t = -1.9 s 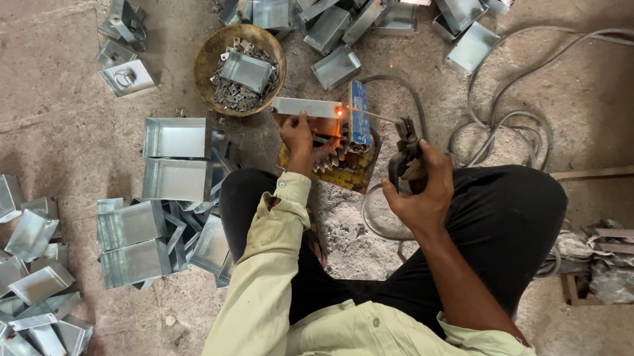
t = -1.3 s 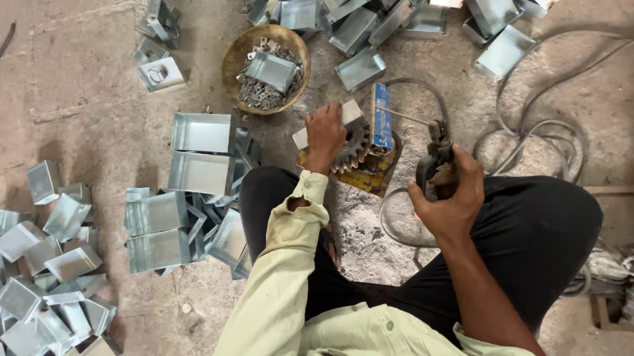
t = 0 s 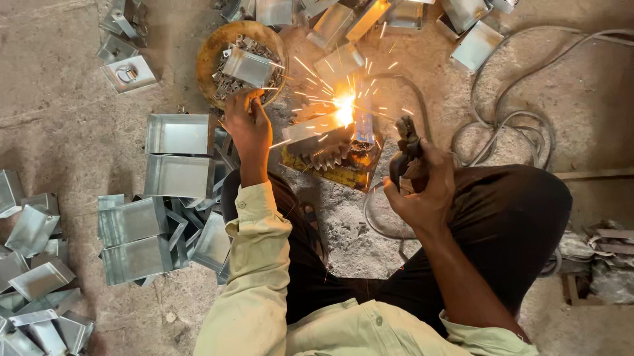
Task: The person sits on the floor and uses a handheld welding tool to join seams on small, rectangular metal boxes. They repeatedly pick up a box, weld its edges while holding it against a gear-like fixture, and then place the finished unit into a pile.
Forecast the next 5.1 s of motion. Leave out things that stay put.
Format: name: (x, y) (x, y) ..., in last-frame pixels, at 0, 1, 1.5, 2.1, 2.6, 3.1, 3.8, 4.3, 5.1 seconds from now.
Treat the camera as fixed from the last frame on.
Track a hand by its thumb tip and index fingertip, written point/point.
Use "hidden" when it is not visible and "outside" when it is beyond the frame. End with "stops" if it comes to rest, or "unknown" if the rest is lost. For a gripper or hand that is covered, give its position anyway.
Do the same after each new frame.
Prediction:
welding electrode holder: (407, 156) (407, 156) (417, 157) (418, 156) (410, 159) (393, 159) (395, 152) (400, 153) (402, 149)
rectangular metal box: (315, 132) (315, 132) (315, 132) (325, 131) (301, 108) stops
left hand: (255, 101)/(258, 92) (260, 101)/(263, 92) (259, 100)/(257, 87) (326, 129)/(309, 105) (296, 109)/(296, 107) (300, 116)/(301, 117) stops
right hand: (389, 175)/(424, 142) (388, 178)/(417, 140) (393, 175)/(432, 142) (395, 176)/(433, 141) (390, 178)/(425, 146) (377, 179)/(408, 146) (377, 176)/(410, 142) (379, 174)/(416, 140) (383, 171)/(414, 139)

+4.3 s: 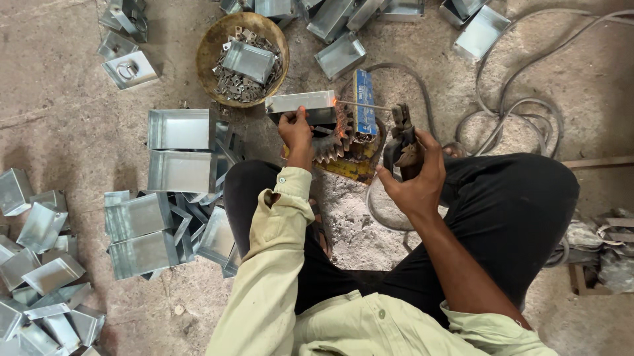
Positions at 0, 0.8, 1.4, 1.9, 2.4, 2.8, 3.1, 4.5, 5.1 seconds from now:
welding electrode holder: (401, 144) (403, 140) (414, 143) (428, 147) (430, 132) (417, 141) (432, 149) (398, 150) (396, 149)
rectangular metal box: (301, 106) (301, 105) (296, 111) (244, 109) outside (95, 283) stops
rectangular metal box: (232, 263) (232, 263) (232, 263) (232, 263) (232, 263) (232, 263) (221, 242) (323, 117) (320, 118)
left hand: (301, 106)/(300, 113) (303, 106)/(301, 108) (299, 107)/(293, 105) (266, 94)/(262, 94) (199, 219)/(182, 212) (269, 247)/(270, 245) (207, 248)/(199, 238) (309, 95)/(306, 77) (271, 83)/(265, 71)
right hand: (380, 166)/(417, 130) (384, 163)/(415, 129) (388, 163)/(430, 128) (402, 163)/(444, 133) (410, 157)/(445, 130) (395, 160)/(430, 127) (406, 163)/(451, 130) (380, 172)/(413, 135) (377, 170)/(409, 134)

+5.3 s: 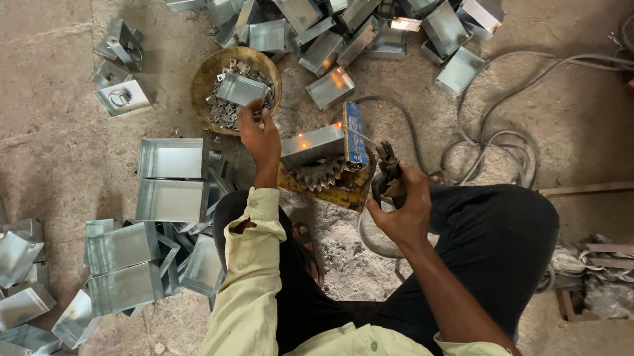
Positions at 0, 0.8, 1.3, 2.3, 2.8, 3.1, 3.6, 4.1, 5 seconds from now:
welding electrode holder: (388, 176) (402, 174) (406, 178) (391, 172) (393, 174) (392, 173) (392, 171) (402, 171) (398, 172)
rectangular metal box: (313, 146) (313, 146) (308, 111) (302, 126) (303, 129) (303, 128) (302, 126) (300, 135) (311, 141)
left hand: (265, 111)/(259, 100) (294, 114)/(290, 108) (315, 126)/(303, 123) (300, 129)/(307, 131) (299, 129)/(305, 131) (299, 129)/(305, 133) (302, 128)/(306, 131) (300, 128)/(302, 130) (313, 134)/(315, 126)
right hand: (371, 196)/(401, 163) (377, 192)/(417, 163) (380, 192)/(422, 162) (371, 193)/(401, 159) (375, 194)/(407, 160) (374, 194)/(405, 159) (375, 193)/(403, 160) (380, 190)/(417, 157) (377, 190)/(410, 156)

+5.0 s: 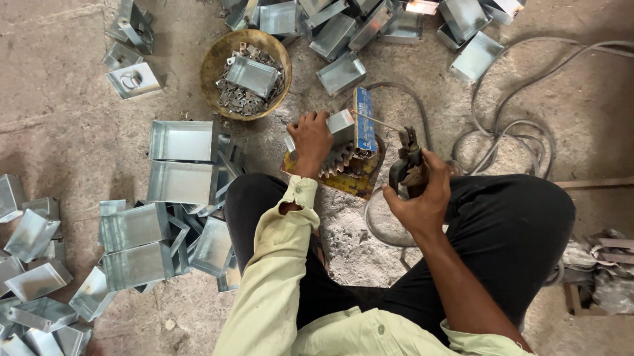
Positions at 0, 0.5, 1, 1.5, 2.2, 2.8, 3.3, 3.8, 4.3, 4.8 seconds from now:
welding electrode holder: (409, 165) (405, 164) (401, 163) (426, 175) (395, 173) (403, 168) (390, 173) (376, 176) (396, 174) (428, 165)
rectangular metal box: (322, 131) (328, 133) (330, 137) (330, 132) (331, 140) (330, 130) stops
left hand: (324, 124)/(326, 117) (335, 135)/(328, 105) (304, 115)/(299, 98) (319, 141)/(317, 126) (320, 145)/(321, 127) (322, 142)/(319, 123) (323, 137)/(316, 112) (300, 118)/(293, 102) stops
right hand: (387, 183)/(423, 150) (383, 183)/(418, 149) (380, 183)/(414, 149) (425, 161)/(440, 156) (387, 193)/(410, 157) (391, 184)/(419, 151) (379, 188)/(396, 154) (369, 195)/(378, 160) (385, 181)/(401, 164) (414, 167)/(439, 143)

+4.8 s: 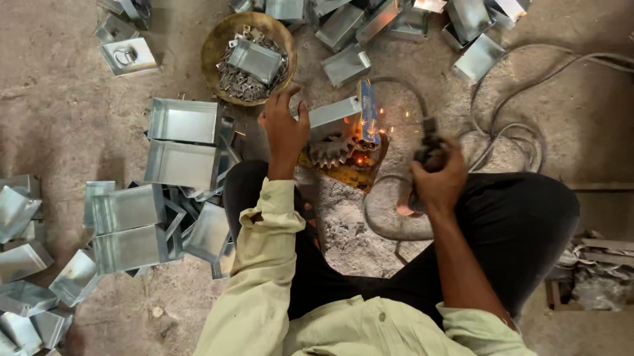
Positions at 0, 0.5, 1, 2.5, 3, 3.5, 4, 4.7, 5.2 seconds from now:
welding electrode holder: (428, 158) (415, 151) (409, 148) (403, 151) (406, 147) (404, 147) (424, 146) (427, 148) (412, 153)
rectangular metal box: (330, 118) (330, 118) (330, 118) (332, 118) (332, 115) (331, 114) (331, 115) (318, 97) (313, 104)
left hand: (304, 104)/(298, 88) (307, 105)/(303, 91) (306, 106)/(303, 91) (314, 114)/(310, 103) (314, 115)/(310, 99) (313, 112)/(309, 99) (304, 101)/(299, 85) (312, 98)/(307, 95) (311, 104)/(310, 108)
right hand: (413, 160)/(439, 137) (394, 167)/(427, 136) (391, 165)/(421, 134) (388, 169)/(418, 138) (387, 167)/(419, 135) (386, 166)/(413, 135) (400, 162)/(440, 135) (402, 163)/(441, 135) (392, 169)/(425, 137)

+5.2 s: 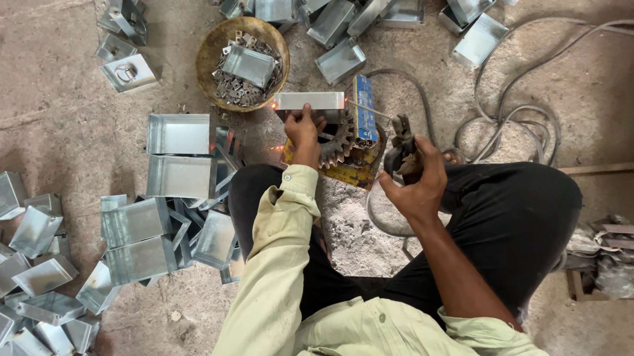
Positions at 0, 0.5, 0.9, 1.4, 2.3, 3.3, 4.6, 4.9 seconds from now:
welding electrode holder: (403, 152) (392, 151) (396, 151) (393, 152) (395, 148) (436, 138) (436, 163) (444, 142)
rectangular metal box: (309, 106) (309, 105) (310, 106) (308, 106) hidden outside hidden hidden
rectangular metal box: (215, 238) (215, 238) (215, 238) (215, 238) (215, 238) (215, 238) (198, 166) (331, 112)
left hand: (307, 106)/(307, 109) (307, 108)/(308, 110) (306, 107)/(309, 110) (306, 108)/(308, 110) (313, 107)/(313, 108) (92, 229)/(62, 208) (203, 195)/(175, 192) (331, 124)/(321, 100)
right hand: (384, 169)/(415, 135) (378, 170)/(406, 136) (381, 170)/(411, 137) (380, 172)/(406, 138) (379, 168)/(407, 134) (412, 154)/(446, 127) (451, 138)/(437, 145) (415, 154)/(459, 127)

